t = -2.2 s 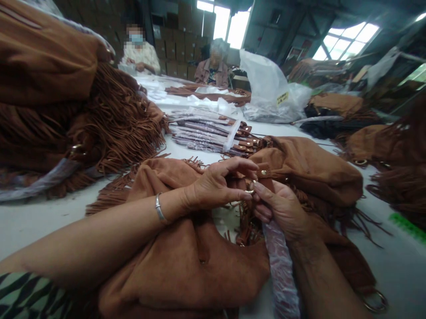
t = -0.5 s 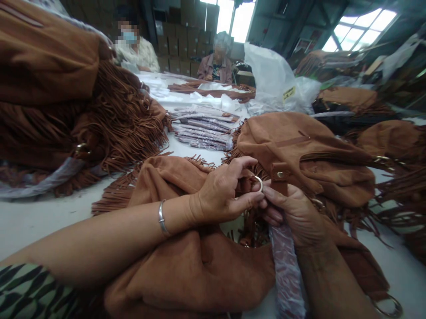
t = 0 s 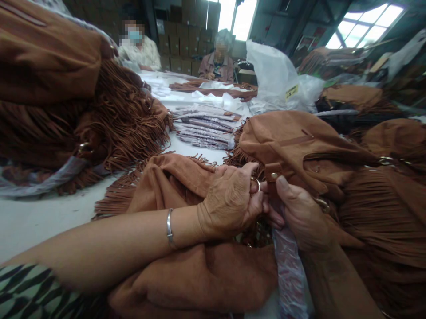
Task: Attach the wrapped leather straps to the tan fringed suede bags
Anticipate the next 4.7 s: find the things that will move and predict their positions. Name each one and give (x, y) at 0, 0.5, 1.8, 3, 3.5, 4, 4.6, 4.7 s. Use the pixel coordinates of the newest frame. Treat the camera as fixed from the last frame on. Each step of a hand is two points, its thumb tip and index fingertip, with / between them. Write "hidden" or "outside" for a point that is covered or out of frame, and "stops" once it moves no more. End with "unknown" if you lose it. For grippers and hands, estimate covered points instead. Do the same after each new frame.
tan fringed suede bag: (190, 248) (193, 248) (186, 243) (187, 238) (187, 236) stops
plastic-wrapped leather strap: (290, 266) hidden (279, 263) (274, 255) (277, 258) (276, 260) (276, 279) (275, 278)
left hand: (261, 191)/(258, 165) (244, 187)/(252, 166) (236, 190)/(245, 174) (232, 188)/(239, 171) (232, 186)/(232, 174) (230, 184)/(228, 175) (233, 183)/(230, 177) (234, 183)/(230, 177)

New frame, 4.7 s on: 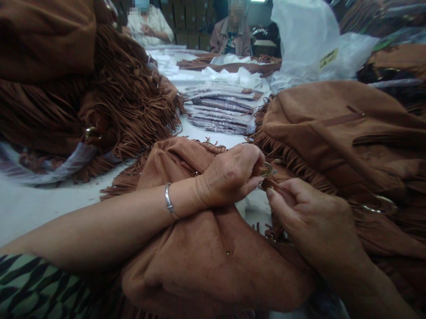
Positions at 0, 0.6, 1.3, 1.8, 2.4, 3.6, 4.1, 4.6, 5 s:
tan fringed suede bag: (206, 232) (207, 232) (207, 233) (206, 234) (207, 234) (203, 239) (204, 239) (205, 240) (203, 246)
plastic-wrapped leather strap: (325, 297) (321, 298) (329, 275) (332, 269) (330, 273) (336, 281) (335, 280) (346, 280) (342, 284)
left hand: (264, 174)/(260, 167) (265, 173)/(261, 172) (264, 179)/(265, 178) (267, 190)/(259, 175) (266, 195)/(255, 184) (266, 211)/(258, 200) (282, 219)/(263, 197) (291, 225)/(272, 195) (292, 235)/(274, 200)
right hand: (274, 190)/(276, 198) (274, 189)/(277, 198) (275, 184)/(276, 192) (282, 184)/(283, 192) (278, 188)/(284, 200) (284, 190)/(291, 203) (289, 194)/(293, 206) (303, 195)/(307, 206) (298, 186)/(309, 204)

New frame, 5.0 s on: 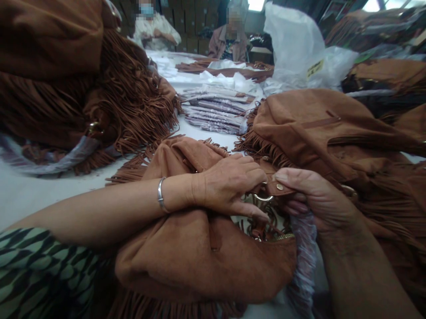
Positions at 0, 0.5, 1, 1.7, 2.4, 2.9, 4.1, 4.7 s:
tan fringed suede bag: (196, 229) (189, 220) (192, 247) (154, 263) (179, 247) (194, 211) (183, 197) (182, 201)
plastic-wrapped leather strap: (305, 248) (295, 200) (330, 240) (324, 204) (323, 189) (333, 204) (283, 182) (279, 185)
left hand: (271, 214)/(258, 189) (272, 155)/(261, 142) (335, 209)/(327, 180) (387, 293)/(347, 267) (323, 184)/(304, 189) (296, 252)/(292, 240) (264, 223)/(261, 204) (270, 220)/(266, 212)
right hand: (275, 174)/(286, 191) (327, 182)/(320, 173) (323, 244)/(314, 228) (343, 246)/(321, 198) (338, 197)/(311, 218) (353, 207)/(342, 228) (280, 212)/(282, 209) (281, 219)/(283, 210)

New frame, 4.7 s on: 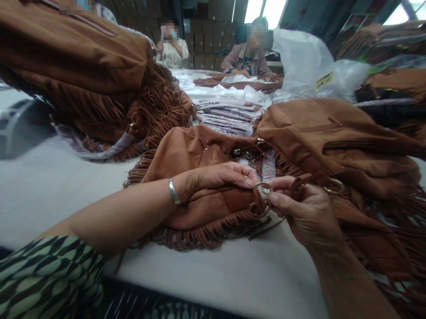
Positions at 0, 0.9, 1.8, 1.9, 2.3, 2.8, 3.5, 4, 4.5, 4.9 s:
tan fringed suede bag: (193, 177) (190, 178) (195, 179) (195, 180) (196, 183) (201, 181) stops
plastic-wrapped leather strap: (268, 168) (266, 170) (269, 170) (271, 178) (274, 180) (276, 176) (280, 176) (281, 175) (281, 178) (282, 182)
left hand: (257, 190)/(256, 187) (256, 192)/(257, 191) (256, 197)/(262, 189) (256, 202)/(261, 191) (266, 211)/(266, 194) (270, 218)/(274, 218) (267, 197)/(281, 207) (268, 197)/(276, 204) (270, 197)/(280, 195) (271, 207)/(285, 205)
right hand: (268, 193)/(271, 189) (266, 191)/(267, 191) (266, 194)/(269, 193) (285, 187)/(286, 189) (275, 216)/(276, 212) (270, 210)/(272, 212) (302, 198)/(288, 209) (294, 192)/(299, 215) (292, 207)/(306, 231) (287, 221)/(309, 242)

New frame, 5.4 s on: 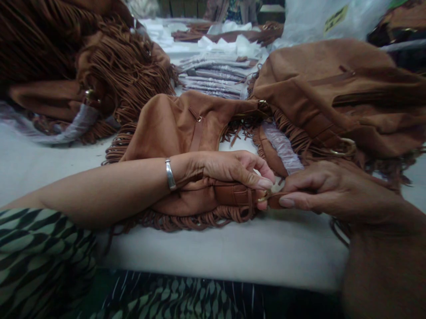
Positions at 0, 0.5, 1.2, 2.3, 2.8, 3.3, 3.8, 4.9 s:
tan fringed suede bag: (183, 155) (183, 153) (186, 152) (182, 151) (176, 159) (173, 163) (164, 156) (150, 147)
plastic-wrapped leather strap: (285, 151) (289, 153) (287, 151) (282, 144) (288, 155) (277, 156) (270, 152) (256, 150)
left hand: (281, 188)/(280, 183) (278, 183)/(264, 184) (277, 173)/(261, 179) (278, 174)/(258, 193) (263, 194)/(248, 184) (278, 200)/(250, 181) (254, 201)/(240, 190) (222, 188)/(216, 184)
right hand: (282, 200)/(296, 215) (275, 195)/(289, 209) (269, 188)/(276, 202) (273, 178)/(277, 190) (286, 190)/(297, 205) (284, 177)/(305, 194) (258, 194)/(269, 201) (231, 188)/(242, 200)

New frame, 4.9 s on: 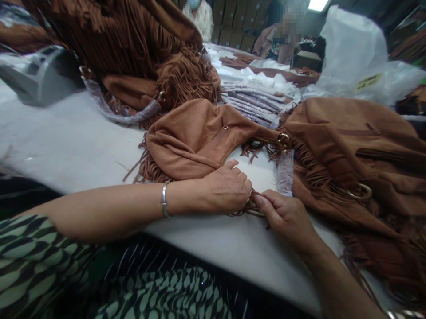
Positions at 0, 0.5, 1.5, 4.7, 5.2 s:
tan fringed suede bag: (196, 146) (194, 145) (196, 147) hidden (138, 8)
plastic-wrapped leather strap: (285, 173) (282, 168) (282, 160) hidden hidden
left hand: (248, 196)/(241, 192) (251, 196)/(238, 186) (255, 206)/(242, 196) unknown
right hand: (256, 198)/(261, 212) (259, 191)/(274, 210) (258, 186)/(268, 201) outside/(401, 162) unknown

